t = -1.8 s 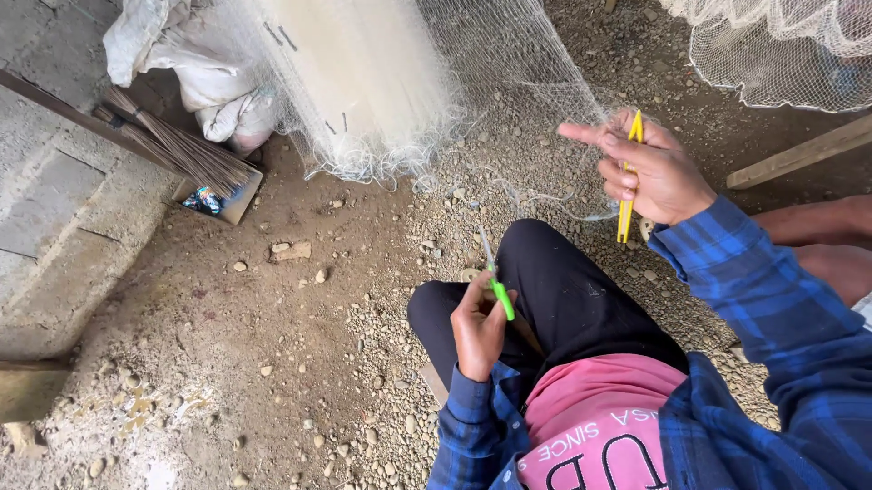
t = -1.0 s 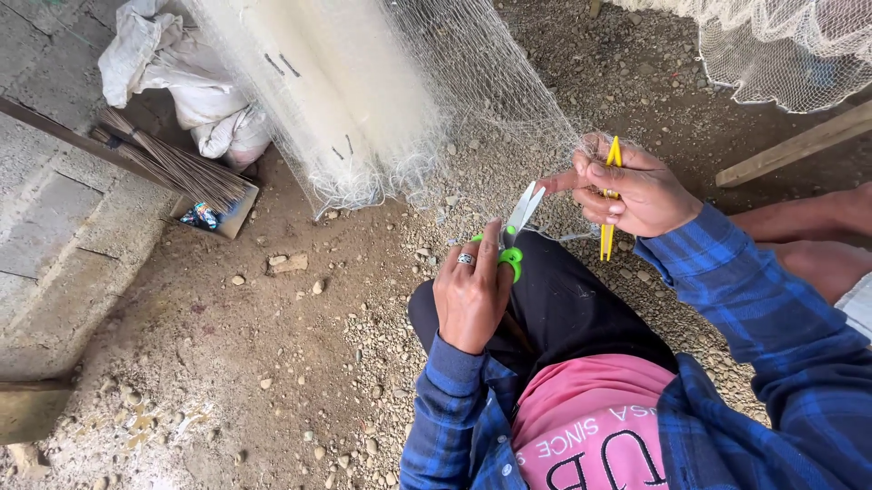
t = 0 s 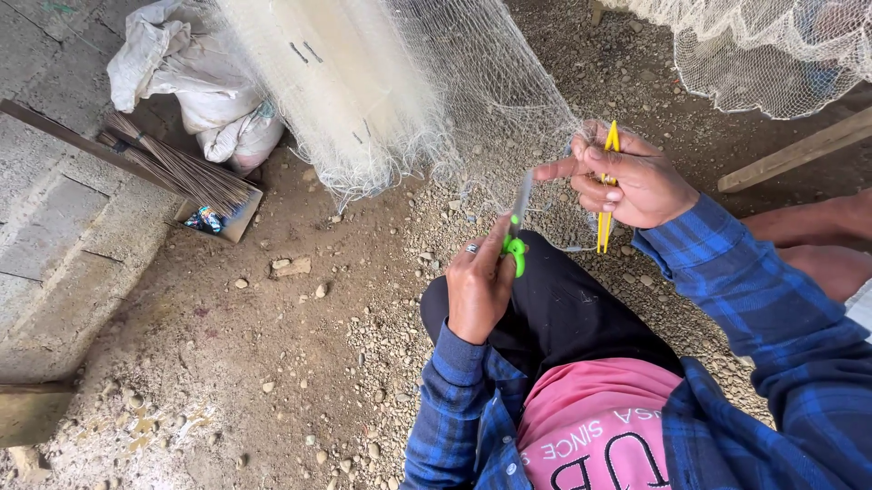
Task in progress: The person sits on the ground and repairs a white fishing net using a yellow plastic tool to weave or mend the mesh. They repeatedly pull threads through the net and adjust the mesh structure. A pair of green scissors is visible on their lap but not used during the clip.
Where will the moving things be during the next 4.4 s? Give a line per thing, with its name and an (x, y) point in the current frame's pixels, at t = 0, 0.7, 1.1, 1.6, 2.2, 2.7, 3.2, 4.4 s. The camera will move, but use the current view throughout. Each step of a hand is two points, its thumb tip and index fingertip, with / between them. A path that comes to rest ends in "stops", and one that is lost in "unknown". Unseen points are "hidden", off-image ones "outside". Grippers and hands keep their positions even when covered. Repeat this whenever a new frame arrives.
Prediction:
green-handled scissors: (516, 227) (485, 396) (482, 405) (471, 440) stops
yellow plastic netting needle: (608, 186) (663, 141) (794, 190) (723, 325) (702, 386) (655, 260) (700, 248) (596, 384)
white fishing net: (443, 95) (448, 95) (471, 99) (494, 106) (464, 143) (463, 146) (469, 143) (476, 145)
left hand: (519, 249)/(509, 218) (480, 405)/(471, 385) (563, 365)/(599, 347) (592, 320)/(664, 344) (608, 328)/(657, 349) (463, 359)/(471, 361) (582, 418)/(581, 413) (566, 390)/(602, 377)
right hand: (588, 150)/(587, 158) (650, 97)/(664, 97) (827, 86)/(811, 99) (744, 193)/(736, 198) (711, 241)/(701, 255) (656, 205)/(647, 201) (698, 201)/(685, 200) (700, 199)/(694, 193)

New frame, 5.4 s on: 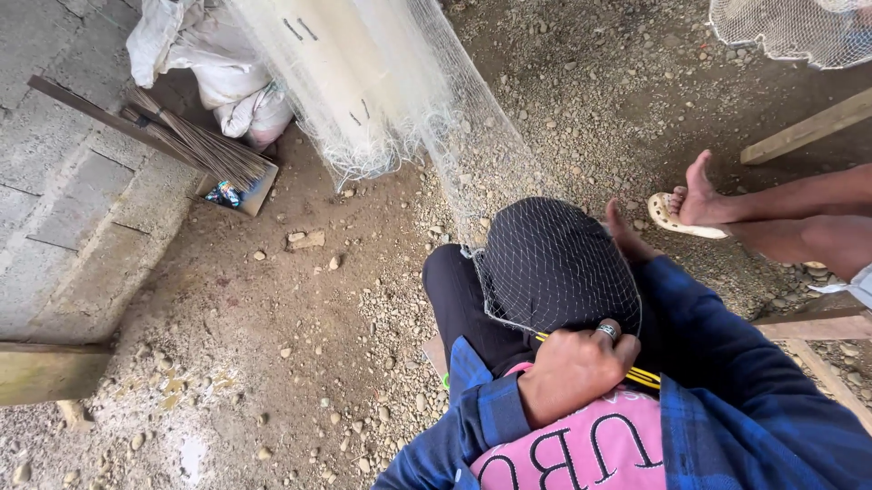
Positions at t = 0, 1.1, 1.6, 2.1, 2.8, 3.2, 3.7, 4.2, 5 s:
yellow plastic netting needle: (606, 365) (613, 365) (605, 367) (550, 368) (521, 281) (464, 238) (487, 172) (521, 144) (635, 221)
white fishing net: (436, 116) (463, 107) (465, 87) (450, 85) (434, 89) (434, 84) (449, 80) (450, 80) (439, 86)
left hand: (619, 348)/(615, 351) (629, 355)/(628, 351) (626, 353)/(619, 348) (555, 348)/(599, 343) (557, 275)/(536, 231) (512, 245)/(469, 177) (502, 159)/(504, 140) (521, 150)/(540, 117) (669, 240)/(678, 231)
right hand: (616, 199)/(605, 204) (605, 136)/(609, 137) (645, 115)/(647, 125) (655, 92)/(649, 104) (585, 114)/(579, 116) (598, 110)/(588, 114) (606, 119)/(595, 129) (599, 123)/(587, 129) (558, 132)/(538, 130)

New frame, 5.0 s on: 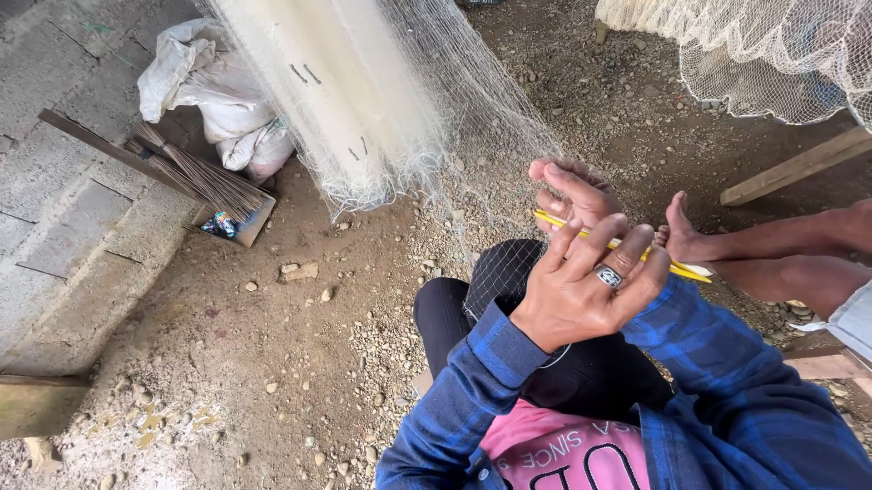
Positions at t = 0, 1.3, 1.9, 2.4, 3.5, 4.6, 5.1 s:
yellow plastic netting needle: (620, 246) (659, 326) (671, 359) (677, 370) (479, 211) (470, 168) (430, 213)
left hand: (651, 263)/(659, 256) (691, 346)/(702, 339) (717, 380)/(716, 375) (728, 402)/(722, 393) (462, 234)/(481, 205) (456, 166)/(476, 148) (471, 206)/(484, 204)
right hand: (550, 168)/(531, 165) (530, 193)/(519, 161) (530, 196)/(518, 167) (529, 194)/(514, 167) (513, 198)/(506, 158) (510, 203)/(501, 157) (513, 200)/(491, 170)

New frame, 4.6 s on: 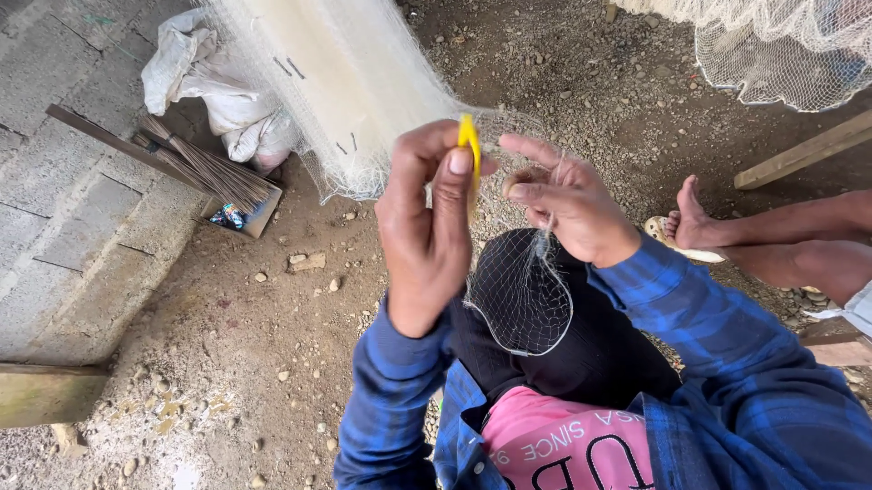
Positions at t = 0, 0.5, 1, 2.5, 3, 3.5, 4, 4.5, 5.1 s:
yellow plastic netting needle: (469, 161) (430, 206) (441, 210) (511, 303) (375, 290) (509, 444) (528, 359) (473, 236) (476, 225)
white fishing net: (429, 109) (432, 124) (434, 124) (427, 127) (427, 126) (421, 125) (415, 128) (411, 126) (413, 121)
left hand: (453, 158)/(475, 139) (472, 199)/(486, 197) (510, 218)/(512, 223) (584, 334)/(584, 328) (431, 271)/(460, 265) (511, 450)/(532, 440) (549, 349)/(542, 304) (477, 234)/(483, 211) (480, 222)/(478, 201)
right hand: (514, 194)/(505, 145) (518, 191)/(494, 159) (509, 198)/(501, 187) (504, 214)/(478, 171) (525, 197)/(491, 163) (520, 205)/(493, 162) (501, 224)/(475, 175) (510, 204)/(489, 148) (505, 193)/(487, 131)

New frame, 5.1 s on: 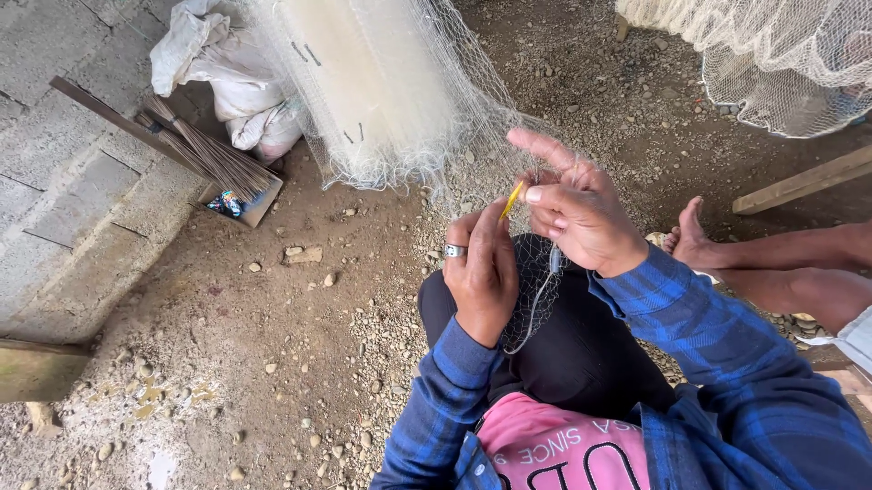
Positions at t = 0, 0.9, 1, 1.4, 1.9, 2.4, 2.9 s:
yellow plastic netting needle: (496, 225) (437, 150) (461, 153) (443, 209) (444, 216) (493, 241) (602, 416)
white fishing net: (441, 117) (448, 96) (439, 103) (450, 119) (450, 119) (451, 118) (438, 121)
left hand: (499, 222)/(501, 201) (420, 136)/(441, 113) (448, 155)/(466, 134) (472, 210)/(493, 193) (482, 207)/(497, 198) (528, 243)/(551, 235) (637, 417)/(643, 433)
right hand: (527, 195)/(512, 133) (525, 193)/(512, 132) (529, 190)/(505, 142) (532, 190)/(548, 184) (534, 184)/(559, 177) (523, 187)/(547, 185) (524, 204)/(497, 154)

